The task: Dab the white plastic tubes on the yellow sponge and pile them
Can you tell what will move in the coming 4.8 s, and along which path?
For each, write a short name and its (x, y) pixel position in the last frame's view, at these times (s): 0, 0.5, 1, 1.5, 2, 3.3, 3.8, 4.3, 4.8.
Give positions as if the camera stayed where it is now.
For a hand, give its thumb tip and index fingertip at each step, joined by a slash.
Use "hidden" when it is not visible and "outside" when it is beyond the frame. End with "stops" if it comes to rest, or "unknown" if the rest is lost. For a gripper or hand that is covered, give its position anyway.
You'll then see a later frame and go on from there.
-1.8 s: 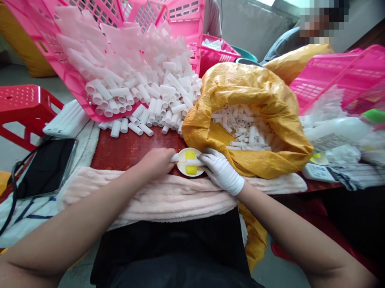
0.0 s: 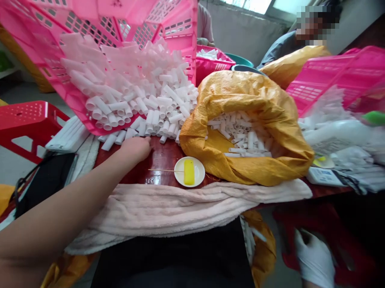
wide white plastic tube: hidden (165, 165) (170, 168) (171, 167) (171, 167) (236, 207) hidden hidden hidden
slim white plastic tube: hidden hidden (193, 157) (192, 168) (192, 173) (255, 214) hidden hidden hidden
wide white plastic tube: hidden (150, 154) (150, 154) (150, 154) (150, 154) (150, 154) (148, 153) (170, 170) (172, 168)
slim white plastic tube: hidden hidden hidden hidden hidden hidden hidden (219, 140) (194, 167)
left hand: (154, 147)/(149, 145) (166, 169)/(165, 170) (173, 170)/(167, 172) (173, 170)/(167, 171) (174, 170)/(168, 170) (172, 177)/(182, 173) (150, 157)/(148, 157) (171, 172)/(168, 174) (172, 171)/(167, 174)
right hand: (295, 229)/(293, 231) (234, 144)/(236, 140) (198, 162)/(192, 156) (199, 169)/(190, 167) (202, 176)/(194, 171) (256, 213)/(255, 205) (284, 187)/(281, 179) (220, 146)/(221, 139) (198, 170)/(192, 167)

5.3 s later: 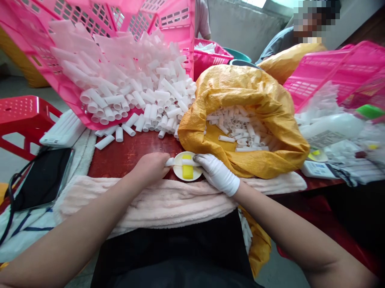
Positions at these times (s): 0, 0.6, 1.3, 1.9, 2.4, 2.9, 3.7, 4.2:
wide white plastic tube: (169, 162) (170, 160) (183, 170) hidden hidden hidden hidden hidden
slim white plastic tube: (190, 162) (184, 177) (189, 169) hidden hidden hidden hidden hidden
wide white plastic tube: (105, 142) (105, 142) (105, 142) (108, 138) (155, 150) (171, 159) stops
slim white plastic tube: hidden hidden hidden hidden hidden (213, 144) (190, 162) (190, 164)
left hand: (172, 164)/(166, 167) (172, 163)/(167, 164) (183, 174)/(179, 169) (107, 142)/(106, 140) (152, 155)/(149, 157) (171, 163)/(168, 164) stops
right hand: (199, 166)/(191, 163) (194, 180)/(186, 179) (187, 155)/(189, 168) unknown

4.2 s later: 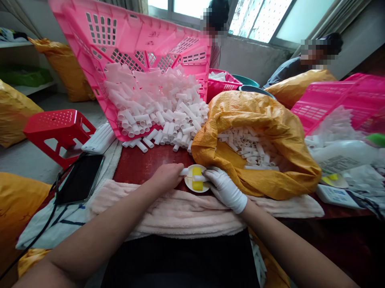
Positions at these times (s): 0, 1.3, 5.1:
slim white plastic tube: (200, 178) (202, 170) hidden
left hand: (183, 176)/(180, 175) (192, 179)/(186, 177) (145, 201)/(149, 194)
right hand: (206, 182)/(201, 177) (211, 168)/(211, 159) (240, 133)/(241, 133)

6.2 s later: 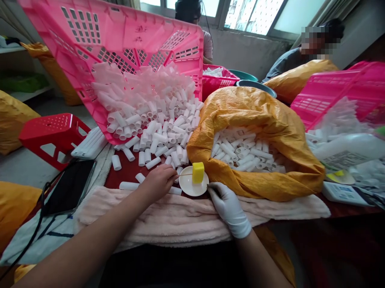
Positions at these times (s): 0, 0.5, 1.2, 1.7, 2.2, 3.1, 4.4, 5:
yellow sponge on a stick: (198, 172) (198, 178) (199, 182) (200, 182) (197, 181) stops
wide white plastic tube: (175, 190) (175, 190) (175, 190) (175, 190) (175, 190) (163, 173) (175, 186) (176, 184)
left hand: (178, 175)/(176, 180) (178, 176)/(177, 182) (178, 181)/(179, 187) (179, 179)/(181, 181) (161, 181)/(166, 182) (168, 177)/(168, 172) (171, 187)/(176, 187) (170, 186)/(175, 186)
right hand: (209, 188)/(205, 187) (209, 189)/(206, 187) (213, 186)/(210, 184) (212, 186)/(209, 184) (213, 186)/(210, 184) (212, 187)/(210, 185) (212, 174)/(206, 164) (209, 174)/(200, 171)

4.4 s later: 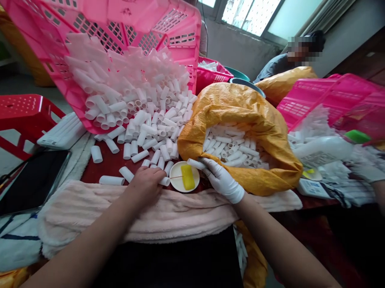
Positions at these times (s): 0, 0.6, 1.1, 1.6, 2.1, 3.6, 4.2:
wide white plastic tube: (164, 181) (165, 178) (164, 178) (164, 176) (172, 192) hidden hidden
slim white plastic tube: (196, 164) (191, 166) (190, 176) (188, 181) (180, 192) hidden hidden
wide white plastic tube: (112, 181) (112, 181) (112, 181) (112, 181) (112, 181) (159, 171) (164, 174)
left hand: (159, 181)/(164, 182) (158, 180)/(163, 180) (158, 178)/(161, 180) (158, 177)/(162, 178) (174, 193)/(172, 193) (154, 174)/(155, 173) (160, 174)/(163, 176)
right hand: (202, 169)/(197, 159) (199, 169)/(190, 166) (198, 177)/(191, 173) (196, 187)/(188, 184) (185, 192)/(179, 184) unknown

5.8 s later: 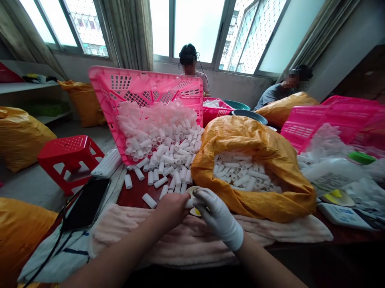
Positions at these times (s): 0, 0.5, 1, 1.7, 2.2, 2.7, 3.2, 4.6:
wide white plastic tube: (188, 203) (203, 239) hidden hidden hidden hidden hidden hidden
slim white plastic tube: (198, 202) (222, 239) hidden hidden hidden hidden hidden hidden
wide white plastic tube: (128, 182) (128, 182) (134, 181) (181, 200) (183, 198) (184, 198) (183, 196) hidden
slim white plastic tube: hidden hidden hidden hidden (203, 190) (201, 201) (198, 205) hidden
wide white plastic tube: (150, 201) (150, 201) (150, 201) (150, 201) (150, 201) (150, 201) (150, 201) (148, 191)
left hand: (188, 205)/(187, 204) (186, 236)/(195, 229) (137, 186)/(140, 182) (178, 202)/(180, 202) (181, 202)/(181, 203) (181, 202)/(181, 202) (182, 199)/(182, 197) (151, 198)/(152, 189)
right hand: (198, 199)/(194, 195) (226, 231)/(224, 228) (299, 246)/(290, 238) unknown

